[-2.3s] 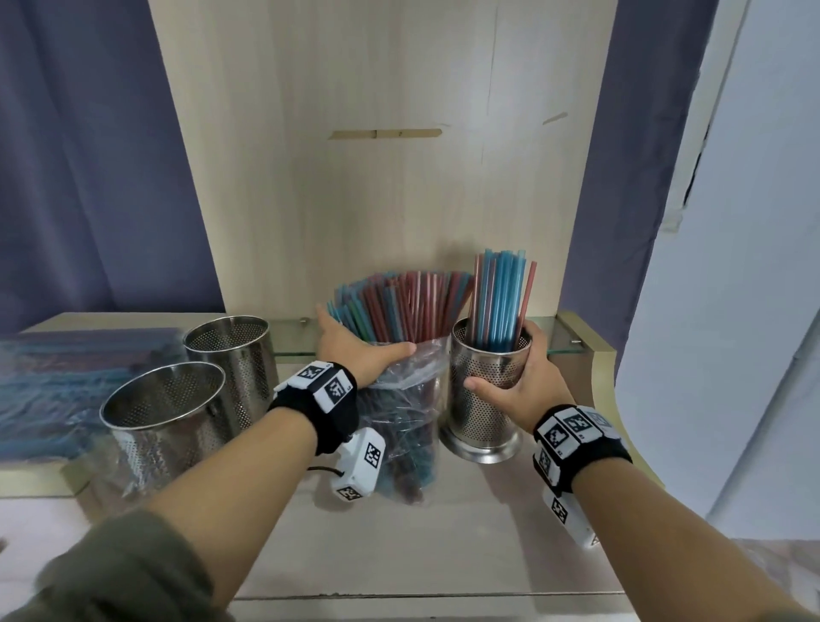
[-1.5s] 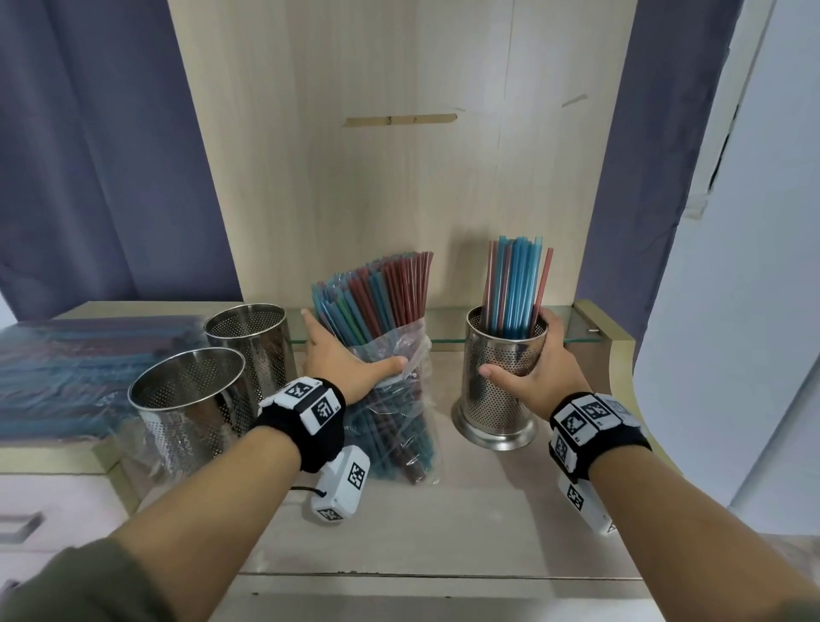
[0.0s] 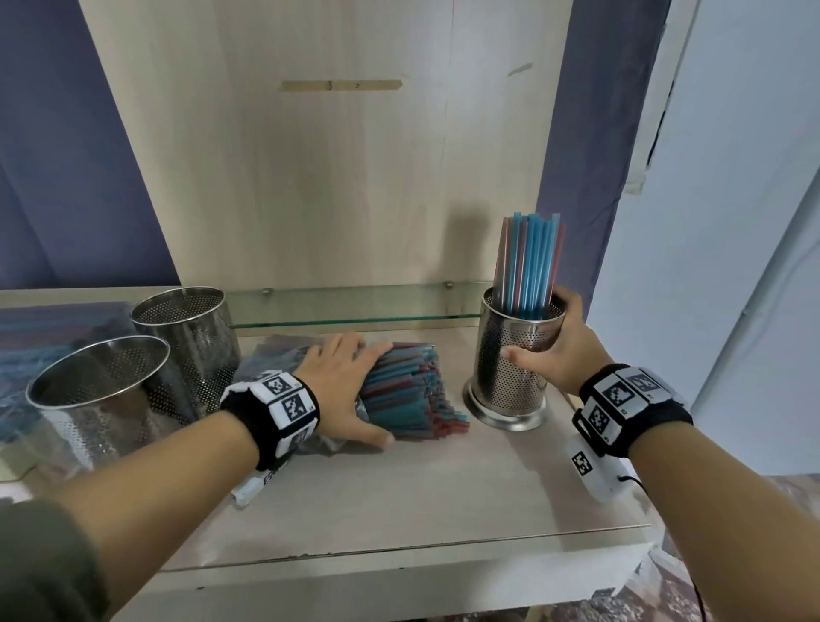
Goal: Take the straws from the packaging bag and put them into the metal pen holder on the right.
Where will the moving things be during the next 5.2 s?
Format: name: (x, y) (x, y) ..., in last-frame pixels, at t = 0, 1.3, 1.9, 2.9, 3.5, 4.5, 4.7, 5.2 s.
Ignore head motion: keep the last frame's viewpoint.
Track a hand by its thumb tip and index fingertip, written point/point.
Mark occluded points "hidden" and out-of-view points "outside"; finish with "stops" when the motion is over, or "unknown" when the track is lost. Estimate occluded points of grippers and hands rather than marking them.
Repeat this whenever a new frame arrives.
clear plastic bag of straws: (352, 389) (369, 381) stops
bunch of mostly blue straws: hidden (403, 390) (407, 362) (421, 376) (396, 338) (388, 215) (391, 163) (472, 156)
left hand: (392, 438)/(386, 343) (416, 404)/(407, 373) (436, 363)/(422, 355) (441, 410)/(429, 379) (443, 331)/(440, 322) (427, 116)/(421, 130) (413, 42)/(407, 61) (461, 24)/(455, 59)
right hand: (500, 358)/(541, 289) (486, 352)/(540, 285) stops

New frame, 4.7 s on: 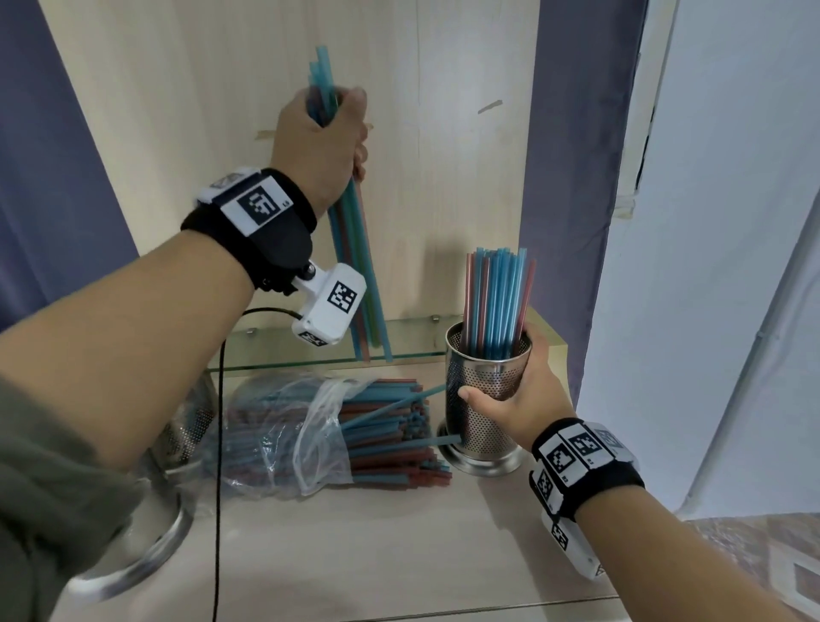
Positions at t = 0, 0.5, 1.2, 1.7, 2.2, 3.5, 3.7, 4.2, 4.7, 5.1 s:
clear plastic bag of straws: (327, 433) (327, 433) (327, 433) (327, 433) (327, 433) (307, 440) (304, 437) (301, 436) (304, 435) (308, 434)
perforated metal pen holder: (484, 396) (490, 399) (495, 398) (494, 398) (490, 399) (319, 424) stops
bunch of mostly blue straws: (348, 208) (429, 197) (467, 304) (480, 317) (478, 327) hidden hidden hidden hidden hidden
left hand: (359, 92)/(354, 111) (405, 73)/(401, 106) (488, 254)/(474, 252) (521, 294)/(480, 260) (436, 336)/(405, 287) (330, 492)/(329, 379) (327, 490)/(325, 377) (328, 490)/(325, 371) (333, 477)/(337, 385) (335, 479)/(335, 383)
right hand: (458, 396)/(513, 317) (458, 395)/(515, 319) (458, 395)/(511, 318) (456, 398)/(510, 321) (458, 395)/(506, 328) (417, 464)/(386, 383) (411, 448)/(384, 389) (379, 385)/(377, 383) (377, 370)/(373, 370) (346, 401)/(345, 393)

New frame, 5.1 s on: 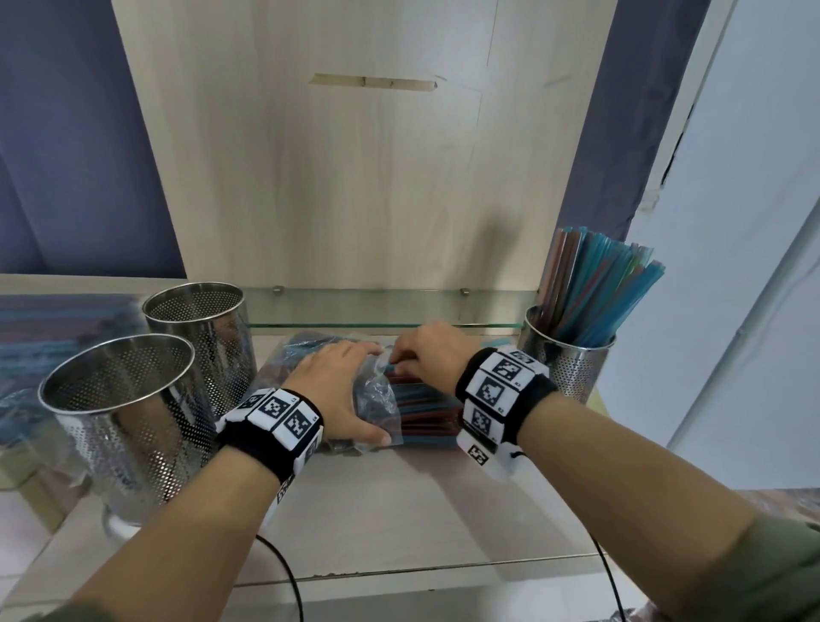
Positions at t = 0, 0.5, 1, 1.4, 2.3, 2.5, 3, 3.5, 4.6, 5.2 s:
perforated metal pen holder: (559, 375) (559, 375) (543, 363) stops
bunch of blue and red straws: hidden hidden hidden hidden (427, 383) (429, 381) (430, 383) (445, 381) (479, 395) (534, 378)
right hand: (397, 364)/(391, 358) (526, 388)/(550, 357) (532, 366)/(585, 310) (443, 409)/(430, 339) (430, 387)/(417, 358) (436, 384)/(429, 354) (427, 397)/(420, 363) (457, 381)/(452, 367) (498, 408)/(502, 394) (568, 381)/(580, 376)

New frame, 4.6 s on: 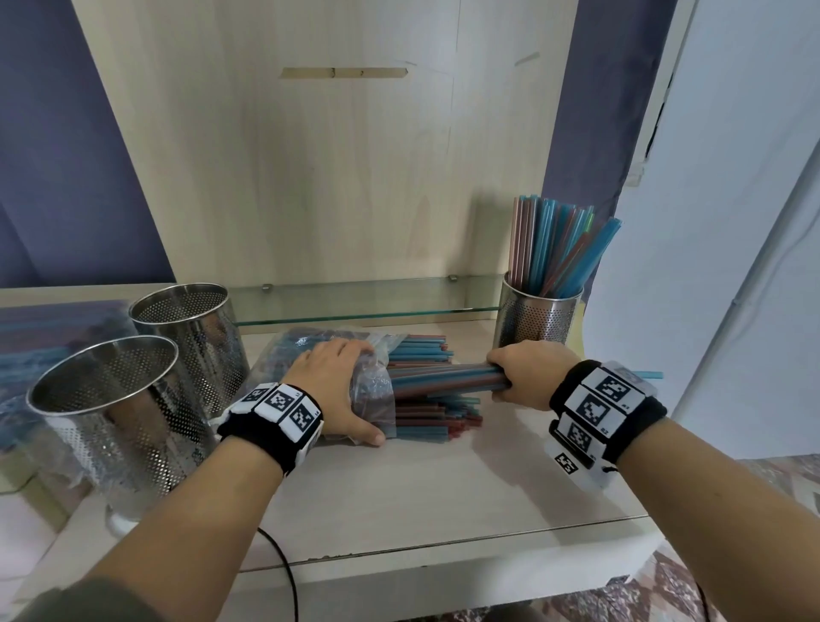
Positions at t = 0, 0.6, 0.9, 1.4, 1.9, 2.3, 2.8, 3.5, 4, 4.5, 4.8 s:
clear plastic bag of straws: (369, 386) (372, 386) (373, 386) (377, 385) (377, 385) (376, 386) (373, 386) (378, 383) (402, 376) stops
bunch of blue and red straws: (468, 378) (517, 358) (523, 346) (576, 237) (583, 250) (666, 90) (594, 130) (585, 132) (542, 156) (533, 179) (546, 241)
left hand: (383, 437)/(371, 348) (383, 438)/(370, 345) (385, 438)/(369, 344) (388, 442)/(373, 347) (389, 442)/(375, 347) (389, 442)/(373, 347) (389, 442)/(375, 346) (393, 442)/(376, 342) (527, 157)/(466, 136) (561, 126)/(565, 147) (578, 204)/(564, 201)
right hand: (487, 389)/(491, 376) (553, 358)/(564, 352) (573, 366)/(593, 362) (557, 312)/(577, 319) (532, 294)/(538, 304) (607, 97)/(615, 118) (550, 161)/(561, 178) (549, 170)/(556, 180) (525, 205)/(544, 215) (556, 251)/(573, 170) (554, 297)/(615, 210)

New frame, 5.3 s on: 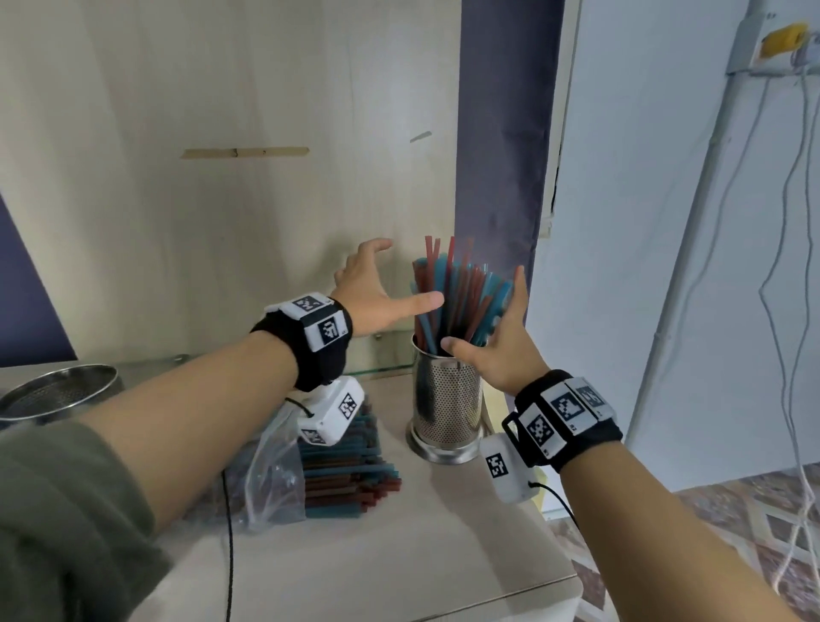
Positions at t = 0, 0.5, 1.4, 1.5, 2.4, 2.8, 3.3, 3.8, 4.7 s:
clear plastic bag of straws: (282, 472) (255, 472) (252, 468) (254, 467) (276, 459) stops
perforated metal pen holder: (447, 398) (447, 398) (447, 398) (446, 397) (426, 403) (421, 402) stops
bunch of red and blue straws: hidden hidden hidden hidden hidden (324, 440) (313, 418) (299, 359) (282, 223)
left hand: (443, 298)/(389, 245) (272, 517)/(266, 401) (271, 518)/(262, 419) (272, 517)/(261, 419) (345, 481)/(335, 422) (332, 466)/(327, 440) (338, 424)/(326, 415) (362, 344)/(352, 335) (282, 120)/(274, 140)
right hand: (451, 347)/(521, 274) (348, 454)/(354, 404) (432, 378)/(491, 349) (433, 373)/(494, 327) (395, 390)/(439, 340) stops

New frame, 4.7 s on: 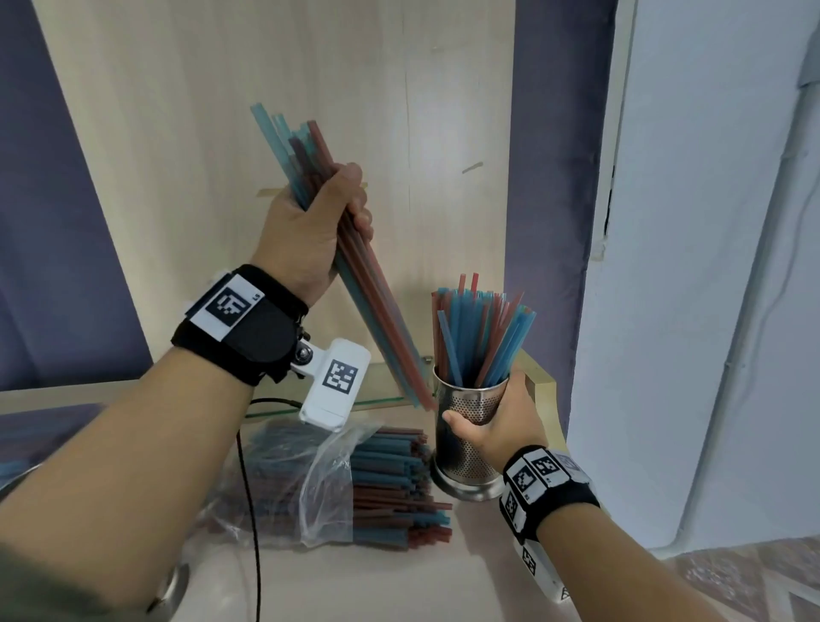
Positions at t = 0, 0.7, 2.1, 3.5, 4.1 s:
bunch of red and blue straws: (352, 257) (401, 265) (464, 364) stops
single blue straw: hidden hidden (424, 396) (376, 382) hidden
left hand: (356, 165)/(349, 184) (378, 186)/(377, 206) (471, 280)/(453, 247) (364, 379)/(370, 376) (390, 547)/(394, 460)

